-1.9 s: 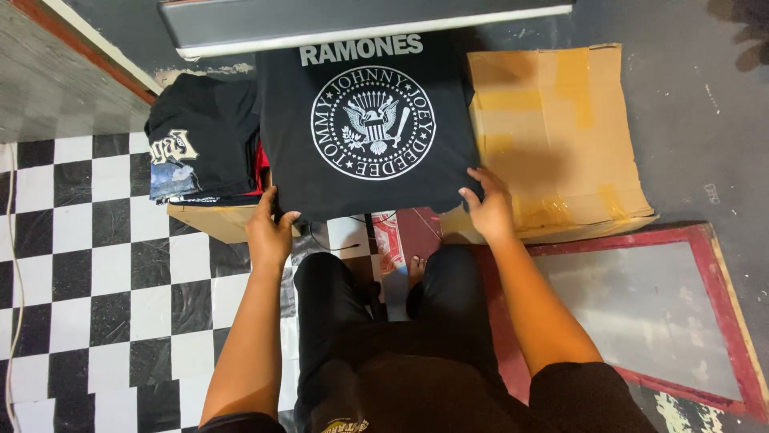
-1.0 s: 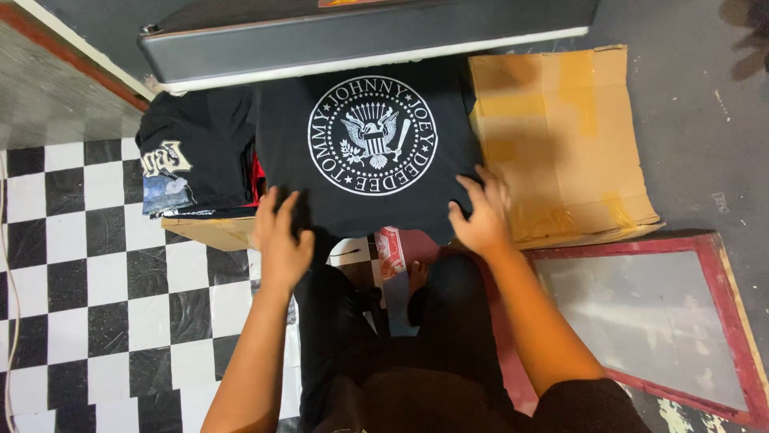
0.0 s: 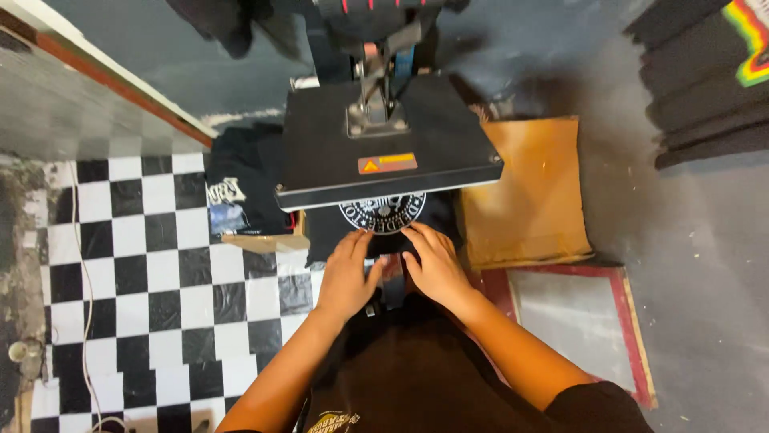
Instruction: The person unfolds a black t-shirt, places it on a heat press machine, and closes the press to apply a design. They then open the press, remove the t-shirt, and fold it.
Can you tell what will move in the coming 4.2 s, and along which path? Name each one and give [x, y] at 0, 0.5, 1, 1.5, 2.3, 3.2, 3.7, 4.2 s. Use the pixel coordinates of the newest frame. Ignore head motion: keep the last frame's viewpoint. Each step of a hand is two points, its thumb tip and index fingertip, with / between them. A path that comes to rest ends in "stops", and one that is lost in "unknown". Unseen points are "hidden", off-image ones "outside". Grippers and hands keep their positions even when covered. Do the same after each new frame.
black heat press lid with handle: [384, 130] [384, 130] [384, 130] [385, 156] [381, 145] [386, 168] stops
left hand: [383, 260]/[369, 231] [380, 186]/[363, 135] [346, 30]/outside [352, 13]/outside [351, 58]/outside [380, 246]/[382, 245] stops
right hand: [406, 253]/[406, 227] [392, 161]/[392, 114] [366, 15]/outside [350, 1]/outside [383, 57]/outside [403, 237]/[400, 234] stops

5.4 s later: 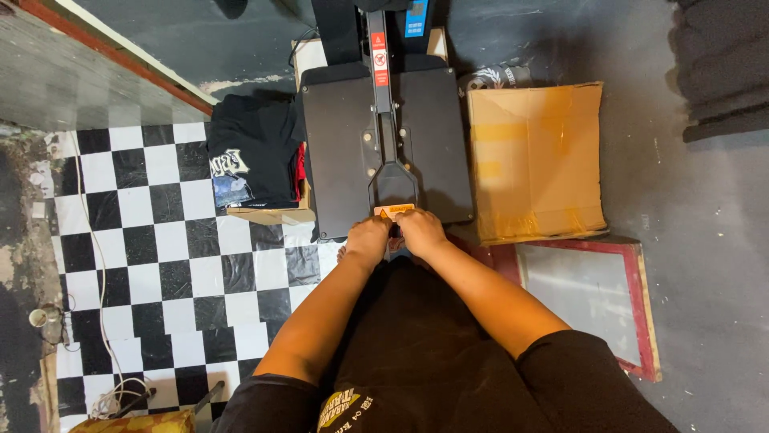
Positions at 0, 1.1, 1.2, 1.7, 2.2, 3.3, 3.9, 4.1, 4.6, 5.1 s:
black Ramones t-shirt: [370, 278] [370, 278] [370, 278] [370, 278] [370, 278] [370, 278] [370, 278] [370, 278] [370, 278] [366, 220]
left hand: [380, 233]/[386, 230] [381, 242]/[388, 224] [381, 239]/[386, 226] [384, 237]/[388, 225] [388, 255]/[390, 237] [338, 32]/[309, 6] [341, 112]/[271, 50] [310, 161]/[262, 122] [310, 250]/[298, 228] [344, 230]/[333, 215]
right hand: [407, 226]/[398, 222] [409, 232]/[402, 226] [405, 231]/[401, 223] [402, 239]/[402, 229] [408, 254]/[412, 241] [389, 22]/outside [396, 99]/[427, 39] [419, 155]/[436, 117] [419, 238]/[429, 227] [377, 239]/[380, 215]

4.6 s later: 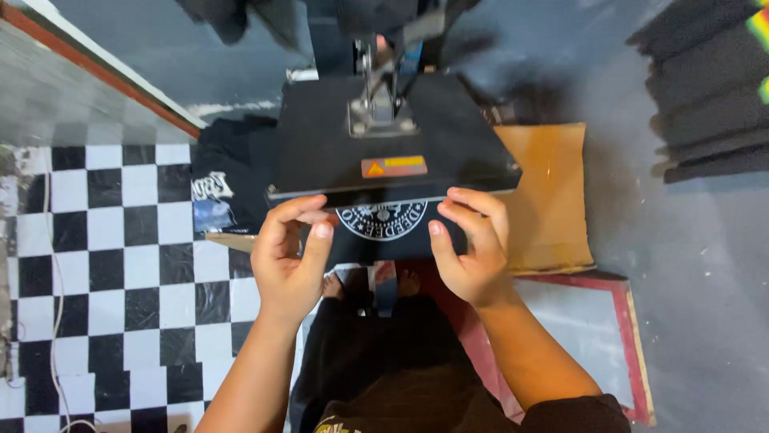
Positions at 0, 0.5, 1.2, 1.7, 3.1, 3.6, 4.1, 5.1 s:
black Ramones t-shirt: [383, 226] [375, 222] [370, 221] [371, 263] [369, 281] [372, 283] [373, 282] [368, 243]
left hand: [329, 225]/[319, 202] [348, 241]/[337, 225] [300, 258]/[284, 257] [295, 319]/[280, 318] [356, 291]/[345, 263] [339, 302]/[324, 274] [319, 346]/[295, 317] [303, 286]/[287, 271]
right hand: [436, 220]/[447, 205] [380, 251]/[384, 227] [445, 247]/[461, 240] [446, 307]/[460, 296] [393, 287]/[406, 259] [388, 286]/[398, 256] [433, 341]/[454, 310] [442, 278]/[451, 263]

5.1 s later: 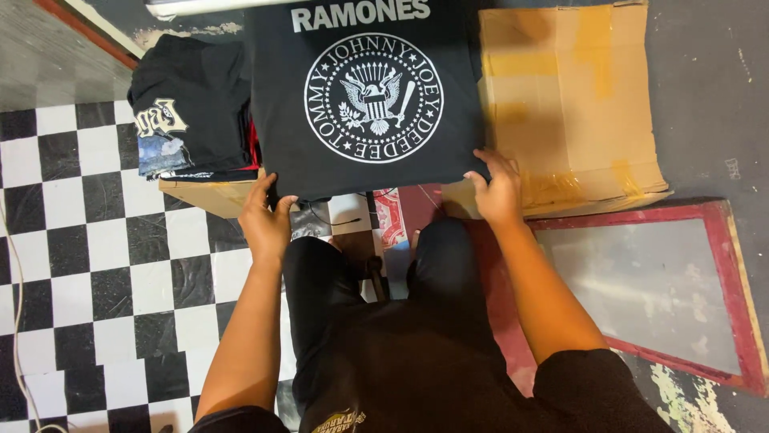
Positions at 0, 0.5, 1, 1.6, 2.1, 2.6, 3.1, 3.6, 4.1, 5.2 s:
black Ramones t-shirt: [369, 96] [371, 99] [370, 88] [371, 73] outside outside outside outside outside hidden
black heat press lid with handle: [240, 5] [240, 5] [240, 5] [240, 5] [240, 5] [240, 5] [240, 5] [391, 7] outside [387, 120]
left hand: [295, 195]/[272, 176] [297, 197]/[274, 171] [336, 192]/[324, 163] [368, 182]/[355, 153] [381, 137]/[374, 102] outside unknown
right hand: [468, 173]/[477, 151] [466, 174]/[474, 149] [433, 193]/[425, 151] [404, 187]/[405, 153] [422, 132]/[415, 83] outside unknown

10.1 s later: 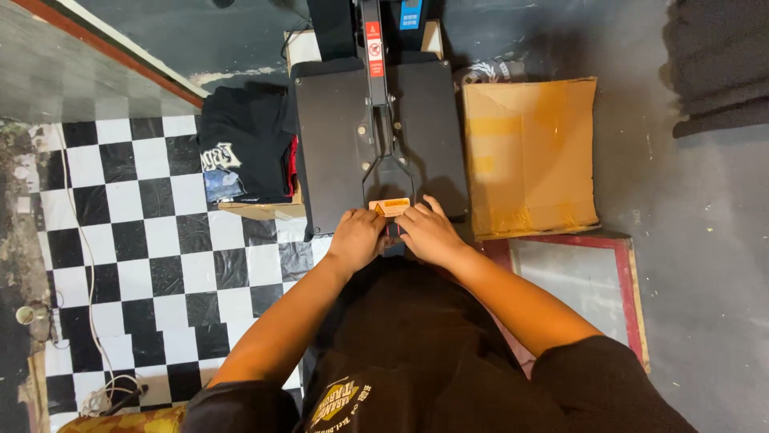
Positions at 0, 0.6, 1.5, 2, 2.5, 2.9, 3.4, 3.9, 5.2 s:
black Ramones t-shirt: hidden [386, 245] [386, 245] [386, 245] [386, 245] [386, 245] [369, 230] [366, 219] [379, 281]
left hand: [381, 239]/[384, 223] [388, 190]/[375, 162] [357, 41]/[319, 9] [351, 47]/[314, 2] [333, 260]/[299, 237] [368, 255]/[362, 237] [300, 260]/[280, 248] [295, 250]/[285, 252] [270, 287]/[272, 286]
right hand: [405, 236]/[400, 224] [418, 182]/[417, 155] [402, 32]/outside [406, 28]/outside [427, 239]/[440, 220] [392, 252]/[390, 239] [445, 243]/[463, 230] [446, 230]/[460, 223] [479, 277]/[486, 273]

